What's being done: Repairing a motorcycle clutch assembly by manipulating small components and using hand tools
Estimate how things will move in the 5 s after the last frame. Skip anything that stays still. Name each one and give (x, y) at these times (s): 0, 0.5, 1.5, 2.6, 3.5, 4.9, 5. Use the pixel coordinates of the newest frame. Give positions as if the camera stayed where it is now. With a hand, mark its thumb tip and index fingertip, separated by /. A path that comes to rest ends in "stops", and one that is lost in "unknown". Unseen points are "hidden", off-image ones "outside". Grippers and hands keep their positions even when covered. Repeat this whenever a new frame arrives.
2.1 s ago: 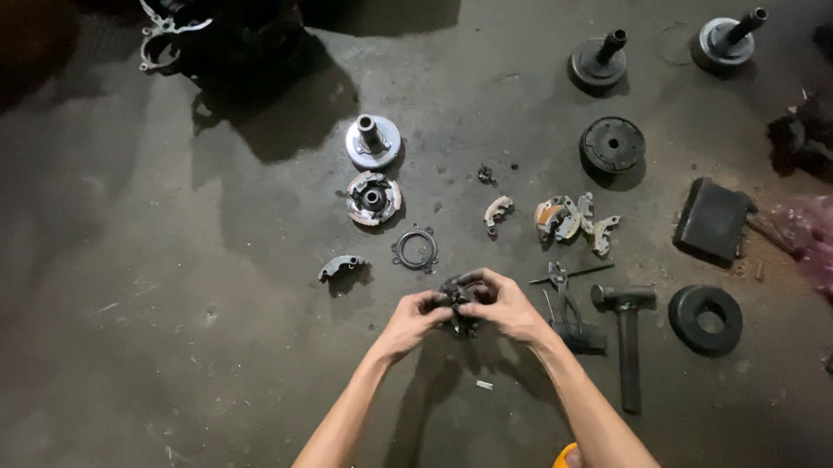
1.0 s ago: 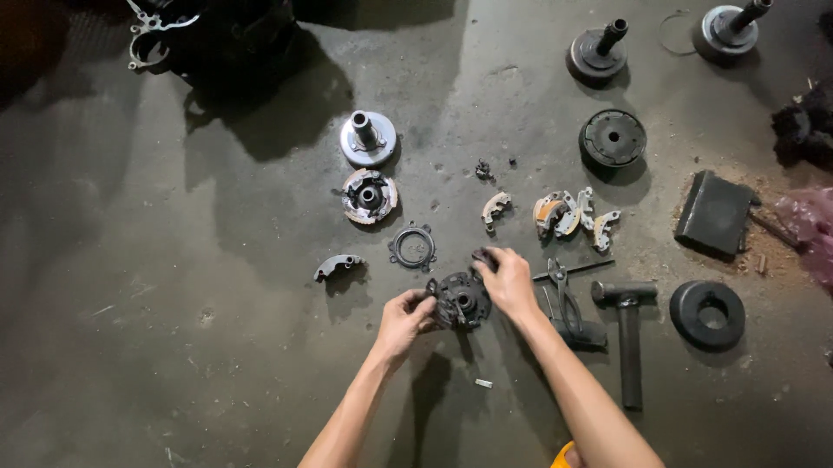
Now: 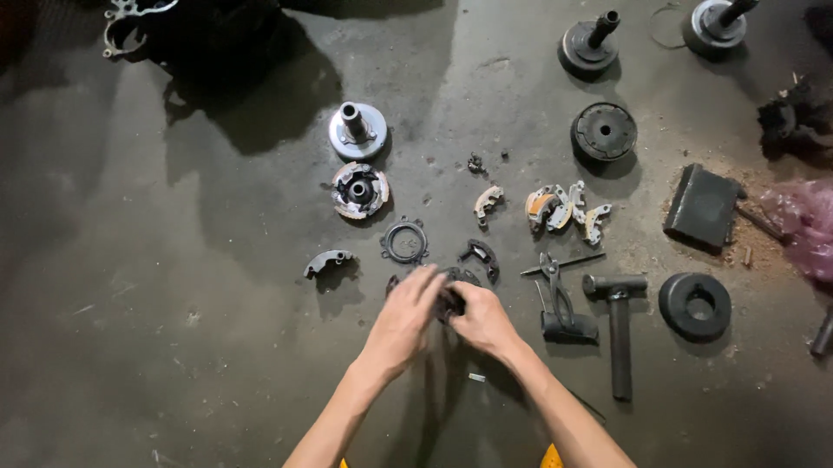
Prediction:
dark worn clutch shoe: hidden (424, 279) (409, 290) (410, 283) (353, 316) (317, 304) (317, 304)
thin metal pick rod: (588, 407) hidden hidden (434, 317) hidden (472, 304) (473, 304)
left hand: (409, 312)/(438, 273) (426, 288)/(424, 281) (415, 299)/(412, 288) (411, 302)/(418, 278) (357, 330)/(351, 313) (403, 293)/(402, 281) (405, 295)/(403, 284)
right hand: (445, 313)/(445, 294) (460, 287)/(454, 268) (495, 262)/(494, 251) (471, 327)/(462, 311) (443, 384)/(446, 374) (435, 306)/(436, 299) (436, 308)/(439, 303)

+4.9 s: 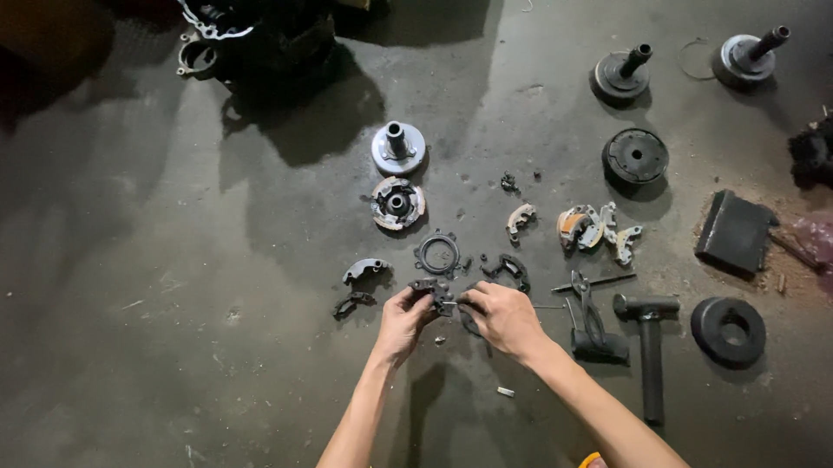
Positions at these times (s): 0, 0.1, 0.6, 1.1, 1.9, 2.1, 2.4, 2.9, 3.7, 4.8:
dark worn clutch shoe: (514, 269) (514, 269) (514, 269) (514, 269) (495, 267) (477, 266) (451, 289) (427, 290) (433, 304) (439, 322)
dark worn clutch shoe: (431, 292) (431, 293) (414, 312) (398, 296) (381, 306) stops
thin metal pick rod: (508, 304) (508, 305) (467, 357) hidden hidden hidden hidden hidden (484, 322) hidden
left hand: (435, 296)/(433, 286) (437, 299)/(434, 288) (422, 321)/(420, 304) (395, 316)/(396, 304) (471, 289)/(479, 261) (469, 282)/(464, 269) (459, 301)/(452, 292) (435, 299)/(427, 284) (433, 310)/(439, 294) (446, 336)/(442, 319)
right hand: (466, 310)/(467, 303) (466, 312)/(470, 308) (437, 363)/(441, 360) (523, 288)/(522, 285) (491, 281)/(500, 266) (478, 289)/(483, 271) (464, 315)/(465, 308) (518, 274)/(527, 266) (491, 329)/(485, 311) (466, 357)/(476, 357)

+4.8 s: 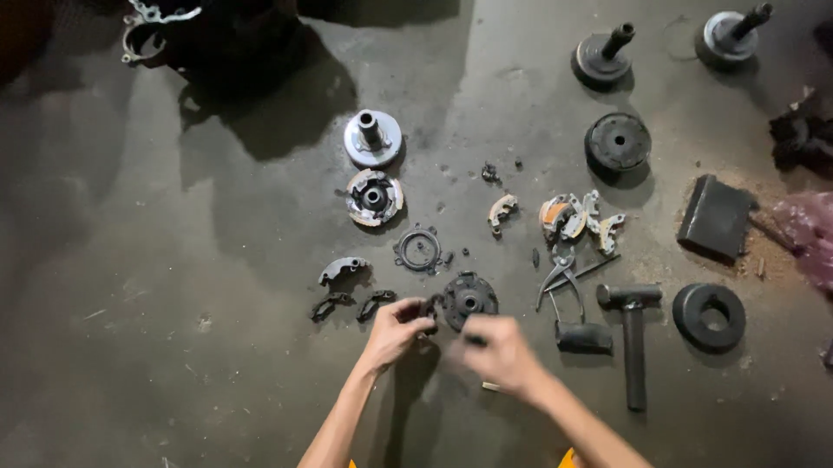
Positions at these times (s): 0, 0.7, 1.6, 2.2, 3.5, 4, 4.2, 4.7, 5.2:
dark worn clutch shoe: (428, 313) (409, 306) (394, 324) (364, 313) (671, 176) hidden hidden hidden hidden
dark worn clutch shoe: (331, 304) (331, 304) (303, 297) (341, 314) hidden hidden hidden hidden hidden
left hand: (436, 327)/(431, 310) (418, 327)/(408, 309) (329, 301)/(318, 291) (365, 331)/(338, 298) unknown
right hand: (457, 350)/(467, 349) (520, 265)/(532, 255) (406, 316)/(405, 309) (381, 316)/(376, 295) (683, 153)/(694, 169) outside (652, 212)/(649, 216) (552, 337)/(547, 330) (478, 344)/(473, 327)

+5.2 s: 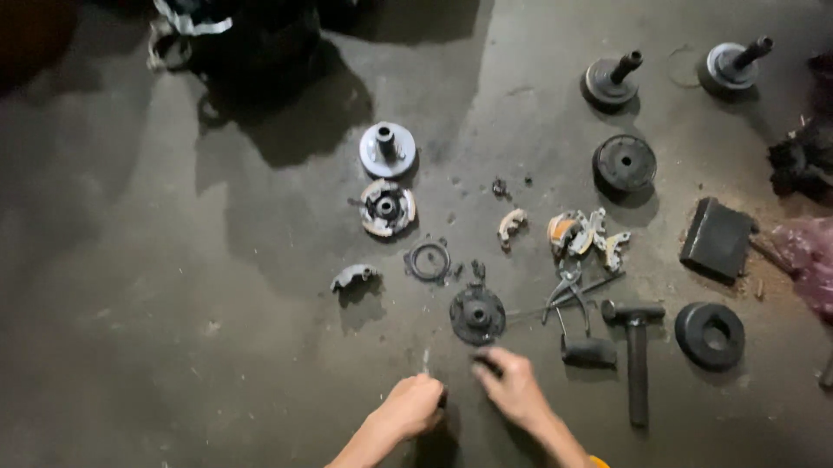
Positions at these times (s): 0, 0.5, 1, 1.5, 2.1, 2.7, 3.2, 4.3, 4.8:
dark round clutch drive plate: (476, 316) (466, 315) (442, 325) (454, 320) (454, 320) (447, 321) (439, 325) (430, 312) (430, 312)
silver clutch shoe with tan lining: (510, 225) (510, 225) (510, 225) (510, 225) (478, 325) (473, 357) (450, 362) hidden hidden
silver clutch shoe with tan lining: (562, 229) (562, 229) (562, 229) (562, 229) (562, 229) (562, 229) (562, 229) (483, 304) (471, 333)
left hand: (432, 403)/(430, 393) (464, 347)/(463, 342) (420, 335)/(417, 330) (407, 341)/(394, 347) (451, 336)/(465, 336) (431, 332)/(429, 315) (418, 315)/(420, 308) (483, 332)/(480, 322) (441, 368)/(445, 347)
right hand: (481, 368)/(477, 351) (491, 321)/(493, 309) (474, 352)/(472, 342) (522, 242)/(549, 244) (474, 337)/(484, 308) (473, 372)/(471, 337) (462, 381)/(451, 349) (509, 303)/(511, 287) (469, 346)/(468, 315)

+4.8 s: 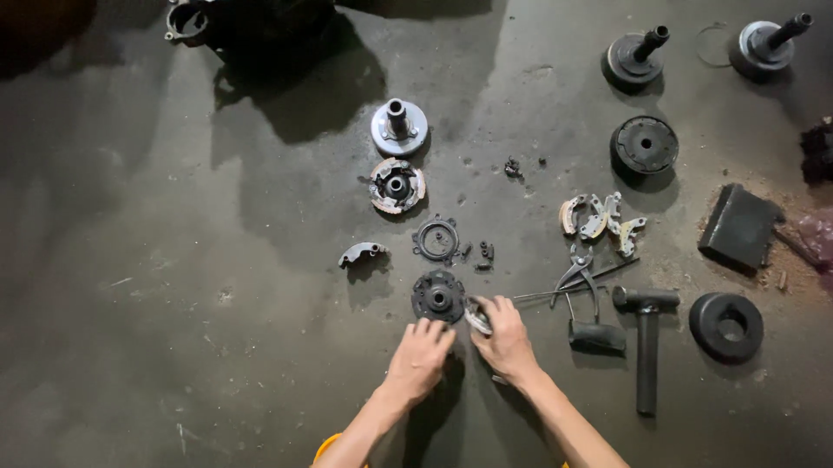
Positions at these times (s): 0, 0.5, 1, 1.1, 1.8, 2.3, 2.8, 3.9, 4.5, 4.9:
silver clutch shoe with tan lining: hidden (407, 315) (405, 313) (405, 313) (402, 311) (405, 296) stops
silver clutch shoe with tan lining: (478, 320) (481, 329) (470, 331) (473, 326) (480, 335) (466, 352) stops
silver clutch shoe with tan lining: (570, 214) (570, 214) (570, 214) (570, 214) (557, 216) (476, 312) (479, 307) (479, 302) (466, 282) (472, 302)
left hand: (447, 351)/(451, 330) (414, 349)/(420, 325) (438, 306)/(442, 290) (440, 309)/(445, 289) (452, 311)/(449, 293) (447, 310)/(455, 298) (446, 310)/(456, 299) (450, 299)/(455, 298) (438, 313)/(440, 305) (449, 313)/(447, 295)
right hand: (475, 330)/(475, 299) (478, 340)/(480, 306) (469, 339)/(468, 312) (470, 345)/(464, 314) (545, 237)/(564, 225) (485, 333)/(473, 294) (487, 322)/(480, 294) (465, 295)/(466, 287) (454, 288)/(454, 281) (452, 290)/(457, 285)

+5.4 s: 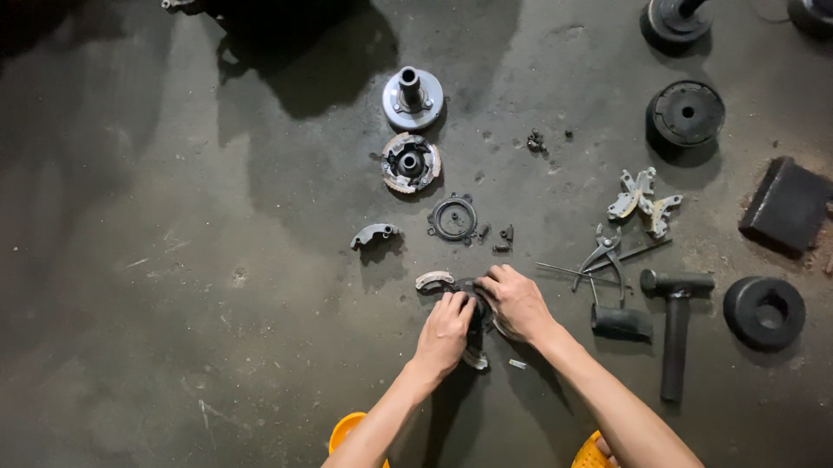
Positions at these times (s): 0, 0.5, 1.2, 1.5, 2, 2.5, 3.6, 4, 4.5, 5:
dark round clutch drive plate: (470, 308) (472, 306) (472, 306) (469, 307) (470, 312) (460, 282) stops
silver clutch shoe with tan lining: (475, 360) (475, 358) (475, 358) (475, 358) (473, 357) (505, 294) stops
silver clutch shoe with tan lining: (492, 309) (509, 287) (486, 270) (484, 267) (487, 289) (450, 258) hidden hidden hidden hidden
left hand: (465, 311)/(475, 297) (463, 312)/(475, 299) (458, 315)/(474, 296) (460, 314)/(475, 297) (454, 311)/(478, 283) (460, 295)/(433, 260) (458, 293)/(445, 257) stops
right hand: (480, 293)/(484, 289) (551, 291)/(560, 257) (481, 286)/(476, 277) (476, 286)/(479, 282) (510, 267)/(505, 243) (507, 242)/(509, 235) (478, 279)/(478, 271) (482, 276)/(485, 267) (479, 278)/(483, 269) (524, 281)/(536, 268)

